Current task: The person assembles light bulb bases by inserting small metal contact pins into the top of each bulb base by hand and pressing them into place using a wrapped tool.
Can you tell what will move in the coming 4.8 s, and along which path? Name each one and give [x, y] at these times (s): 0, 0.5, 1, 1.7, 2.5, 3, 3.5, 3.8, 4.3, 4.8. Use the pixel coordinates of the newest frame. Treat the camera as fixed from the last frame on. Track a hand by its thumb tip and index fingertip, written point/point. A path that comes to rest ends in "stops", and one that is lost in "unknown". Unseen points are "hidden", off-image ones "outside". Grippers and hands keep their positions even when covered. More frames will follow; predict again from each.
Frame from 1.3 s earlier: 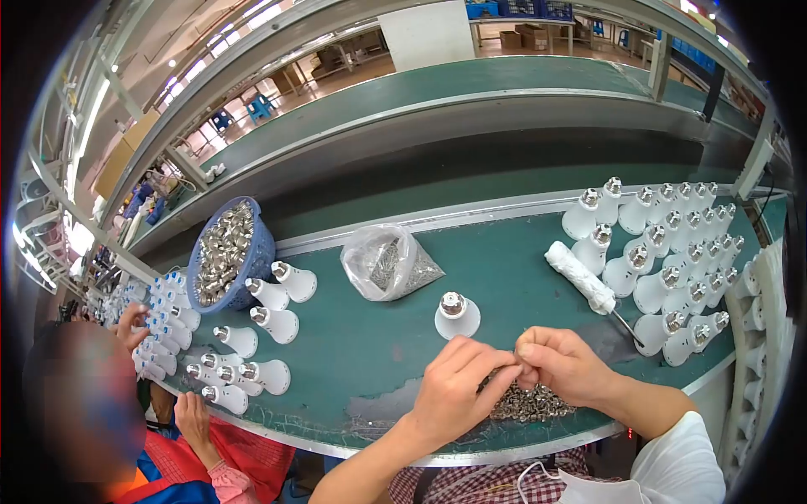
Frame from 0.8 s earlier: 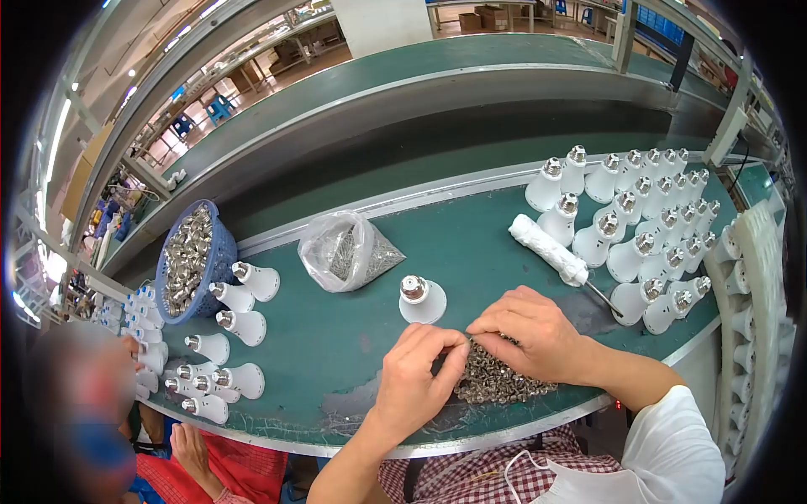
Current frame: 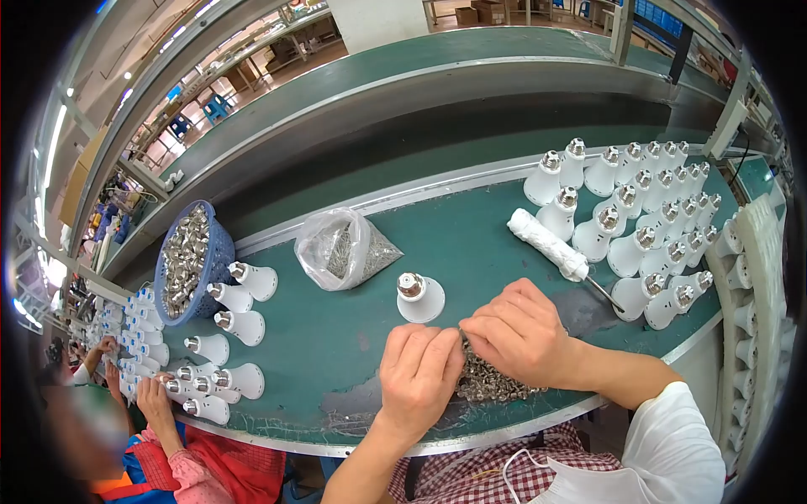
white light bulb with metal base: [255, 280] [255, 280] [255, 280] [255, 280] [255, 280] [283, 314] [364, 350] [360, 349] [358, 351] [368, 351]
small metal contact: [460, 330] [466, 344] [464, 339] [407, 278] stops
small metal contact: hidden hidden hidden hidden [472, 265] [468, 291] [354, 332] stops
left hand: [451, 341]/[453, 332] [458, 351]/[457, 342] [458, 346]/[455, 337] [411, 304]/[391, 274] [245, 286]/[242, 272] [278, 308]/[250, 275] [375, 344]/[334, 313] [372, 346]/[334, 314] [366, 346]/[337, 314] [353, 325]/[364, 323]
right hand: [474, 333]/[473, 325] [470, 347]/[475, 352] [469, 337]/[469, 340] [415, 275]/[428, 272] [472, 263]/[486, 268] [467, 289]/[479, 292] [360, 330]/[370, 327] [362, 331]/[375, 327] [351, 334]/[366, 324] [388, 325]/[408, 318]

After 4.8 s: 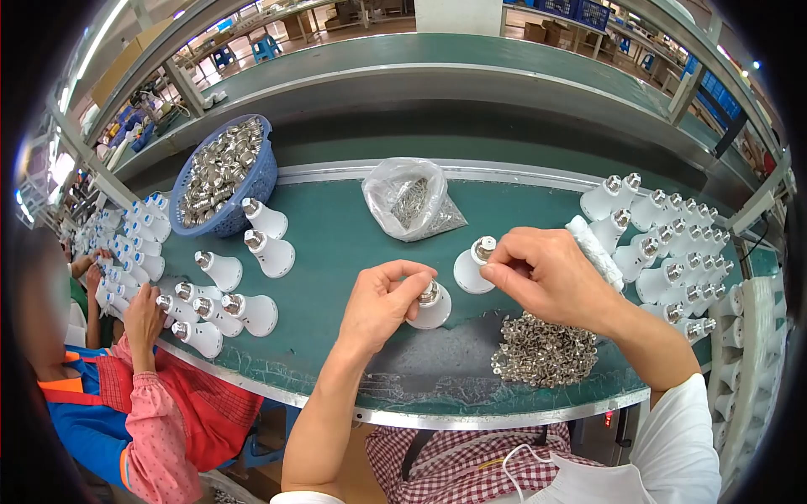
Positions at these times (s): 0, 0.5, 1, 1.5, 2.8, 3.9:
left hand: [426, 273]/[433, 275] [396, 207]/[398, 207] [409, 201]/[409, 200] [516, 319]/[517, 310] [462, 251]/[457, 247] [464, 188]/[461, 185]
right hand: [490, 274]/[504, 273] [604, 262]/[606, 250] [597, 277]/[610, 258] [595, 276]/[608, 255] stops

